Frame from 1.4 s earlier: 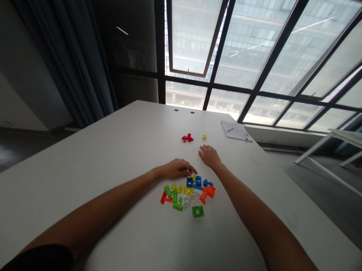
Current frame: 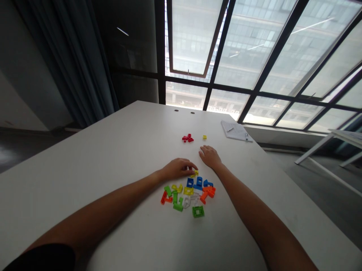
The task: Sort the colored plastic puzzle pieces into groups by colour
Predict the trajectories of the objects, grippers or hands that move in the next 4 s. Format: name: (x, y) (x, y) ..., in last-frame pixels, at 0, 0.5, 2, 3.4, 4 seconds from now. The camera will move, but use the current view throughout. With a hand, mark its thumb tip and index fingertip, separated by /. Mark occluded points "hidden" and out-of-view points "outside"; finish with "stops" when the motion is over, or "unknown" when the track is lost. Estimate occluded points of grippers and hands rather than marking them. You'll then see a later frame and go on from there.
small yellow puzzle piece: (195, 173) (191, 157) (204, 141) stops
blue square puzzle piece: (190, 183) (190, 183) (190, 183) (187, 175) (190, 165)
left hand: (195, 173)/(198, 170) (191, 159)/(192, 157) (188, 166)/(191, 166) (189, 168)/(191, 169) (189, 171)/(194, 158)
right hand: (200, 151)/(200, 148) (195, 160)/(192, 157) (209, 150)/(208, 150) (208, 158)/(206, 156) (200, 162)/(197, 161)

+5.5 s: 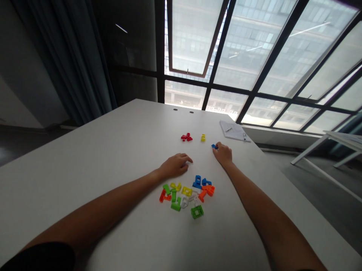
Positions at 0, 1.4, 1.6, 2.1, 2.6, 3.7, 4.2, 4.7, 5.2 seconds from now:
blue square puzzle piece: (214, 146) (220, 139) stops
blue square puzzle piece: (198, 179) (192, 158) (191, 158) (192, 158) (219, 150) (216, 139) stops
blue straight puzzle piece: (197, 185) (197, 185) (197, 185) (197, 185) (197, 185) (198, 185) (191, 159) (193, 159) (220, 148)
left hand: (187, 166)/(192, 164) (189, 162)/(190, 155) (189, 161)/(189, 153) (189, 161)/(189, 153) (185, 162)/(190, 158) (197, 186)/(197, 184) (189, 161)/(189, 159) (189, 161)/(190, 158) (187, 164)/(190, 162)
right hand: (214, 149)/(216, 147) (198, 161)/(195, 155) (194, 164)/(191, 154) (195, 162)/(193, 157) (220, 153)/(221, 151) (216, 154)/(215, 152) (196, 165)/(194, 158) (196, 162)/(194, 159) (223, 151)/(223, 150)

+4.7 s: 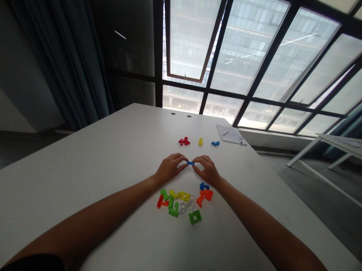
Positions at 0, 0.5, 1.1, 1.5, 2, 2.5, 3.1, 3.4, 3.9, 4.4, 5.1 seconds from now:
blue straight puzzle piece: (191, 163) (218, 152) (219, 147) stops
blue T-shaped puzzle piece: (204, 187) (204, 187) (204, 187) (204, 187) (189, 169) (187, 166) (201, 157) (215, 153) (215, 146) stops
green straight puzzle piece: (165, 194) (165, 194) (165, 194) (165, 194) (165, 194) (165, 194) (165, 194) (165, 194) (165, 194) (165, 194) (174, 180)
left hand: (187, 165)/(188, 163) (185, 168)/(187, 166) (184, 168)/(187, 169) (197, 186)/(208, 184) (189, 174)/(192, 164) (187, 172)/(189, 156) (184, 169)/(188, 159) (183, 169)/(188, 164) (183, 169)/(187, 166) (189, 167)/(190, 165) (175, 182)/(178, 179)
right hand: (194, 166)/(192, 163) (220, 155)/(220, 154) (217, 157)/(218, 153) (216, 157)/(216, 156) (207, 162)/(204, 161) (189, 168)/(188, 166) (204, 160)/(203, 158) (217, 157)/(219, 152) (212, 158)/(213, 156) stops

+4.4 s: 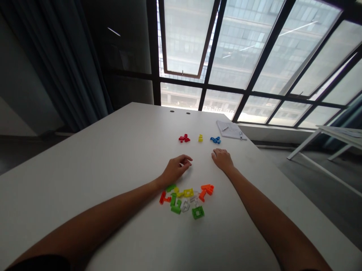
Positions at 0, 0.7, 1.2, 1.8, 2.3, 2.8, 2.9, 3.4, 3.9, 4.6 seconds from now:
green straight puzzle piece: (170, 187) (176, 175) (185, 157) (189, 160) (189, 160) (189, 159) (189, 159) (183, 152) stops
green straight puzzle piece: (174, 199) (174, 199) (174, 199) (174, 199) (174, 199) (174, 199) (174, 199) (174, 199) (174, 199) (184, 165)
left hand: (190, 163)/(191, 161) (177, 178)/(180, 174) (186, 156)/(185, 153) (188, 161)/(186, 158) (189, 162)/(186, 159) (187, 160)/(186, 159) (186, 159)/(185, 158) (180, 154)/(180, 149) (176, 200)/(174, 191) (185, 161)/(180, 163)
right hand: (213, 154)/(214, 152) (214, 153)/(214, 152) (187, 166)/(190, 157) (192, 163)/(190, 160) (193, 161)/(190, 159) (192, 162)/(191, 159) (192, 161)/(192, 156) (194, 160)/(192, 159) (195, 160)/(193, 160) (188, 167)/(188, 156)

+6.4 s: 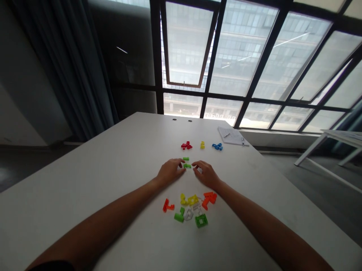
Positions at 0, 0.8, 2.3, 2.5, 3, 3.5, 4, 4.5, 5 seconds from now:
yellow T-shaped puzzle piece: (184, 200) (184, 201) (189, 169) (190, 169) (199, 160) (207, 158) (206, 146) stops
left hand: (184, 170)/(185, 164) (181, 209)/(187, 196) (187, 172)/(191, 163) (187, 171)/(191, 164) (184, 168)/(186, 167) (182, 174)/(185, 176) (183, 175)/(186, 176) (191, 191)/(199, 187) (189, 205)/(198, 196)
right hand: (195, 169)/(191, 166) (194, 171)/(191, 171) (195, 171)/(193, 168) (195, 172)/(195, 169) (203, 163)/(202, 161) (209, 162)/(208, 157) (207, 154)/(208, 146) (210, 162)/(208, 159) (211, 164)/(207, 162)

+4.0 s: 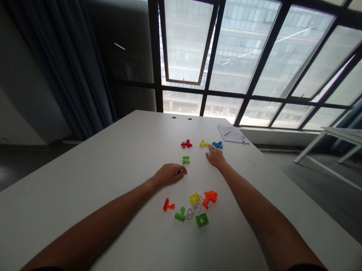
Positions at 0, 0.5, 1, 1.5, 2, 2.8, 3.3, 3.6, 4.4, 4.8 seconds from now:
yellow square puzzle piece: (195, 199) (195, 199) (194, 196) (191, 169) (193, 169) (207, 147) stops
white straight puzzle piece: (201, 198) (201, 198) (201, 198) (201, 198) (201, 198) (201, 198) (199, 193) (198, 191) (193, 169) (219, 159)
left hand: (183, 173)/(186, 175) (192, 190)/(199, 186) (190, 204)/(198, 195) (190, 172)/(192, 166) (191, 170)/(192, 166) (192, 172)/(191, 170) (197, 195)/(202, 188) (197, 192)/(200, 190) (192, 169)/(192, 170) (191, 175)/(193, 172)
right hand: (207, 153)/(208, 145) (210, 161)/(208, 157) (211, 162)/(208, 160) (196, 174)/(193, 165) (196, 173)/(195, 167) (207, 162)/(208, 155) (208, 163)/(207, 159) (208, 163)/(207, 159) (197, 171)/(193, 168) (220, 159)/(219, 158)

